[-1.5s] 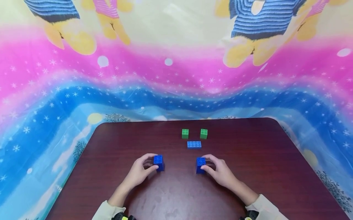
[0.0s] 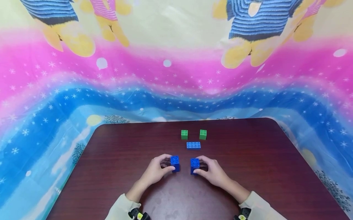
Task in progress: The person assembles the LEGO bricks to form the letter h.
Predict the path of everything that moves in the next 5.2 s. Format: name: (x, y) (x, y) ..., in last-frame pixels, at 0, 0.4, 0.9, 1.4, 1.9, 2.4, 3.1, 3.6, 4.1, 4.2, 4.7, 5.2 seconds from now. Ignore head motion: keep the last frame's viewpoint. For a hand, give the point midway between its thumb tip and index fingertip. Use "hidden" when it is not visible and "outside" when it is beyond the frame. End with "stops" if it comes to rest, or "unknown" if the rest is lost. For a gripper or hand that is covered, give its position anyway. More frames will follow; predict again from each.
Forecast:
right hand: (196, 167) (195, 168) (194, 169) (195, 169) (196, 169) (206, 156) (202, 145) (197, 144) (196, 147) (196, 147) stops

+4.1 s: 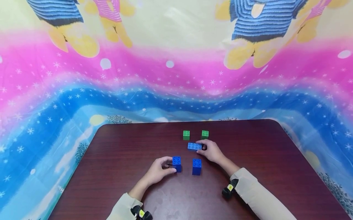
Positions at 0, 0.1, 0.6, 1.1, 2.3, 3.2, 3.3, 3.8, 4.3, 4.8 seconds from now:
light blue 2x4 LEGO brick: (195, 147) (195, 147) (195, 148) (196, 149) (199, 148) (201, 148) (200, 148) (194, 151) (188, 155) (185, 158)
right hand: (198, 147) (198, 148) (199, 148) (200, 149) (203, 149) (204, 149) (204, 149) (197, 152) (191, 156) (188, 158)

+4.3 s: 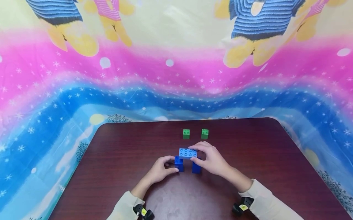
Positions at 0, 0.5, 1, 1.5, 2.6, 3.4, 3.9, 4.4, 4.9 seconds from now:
left hand: (180, 166) (182, 166) (180, 160) (180, 160) (181, 161) (182, 162) (182, 161) (182, 161) (183, 158)
right hand: (191, 154) (188, 157) (187, 158) (187, 159) (189, 159) stops

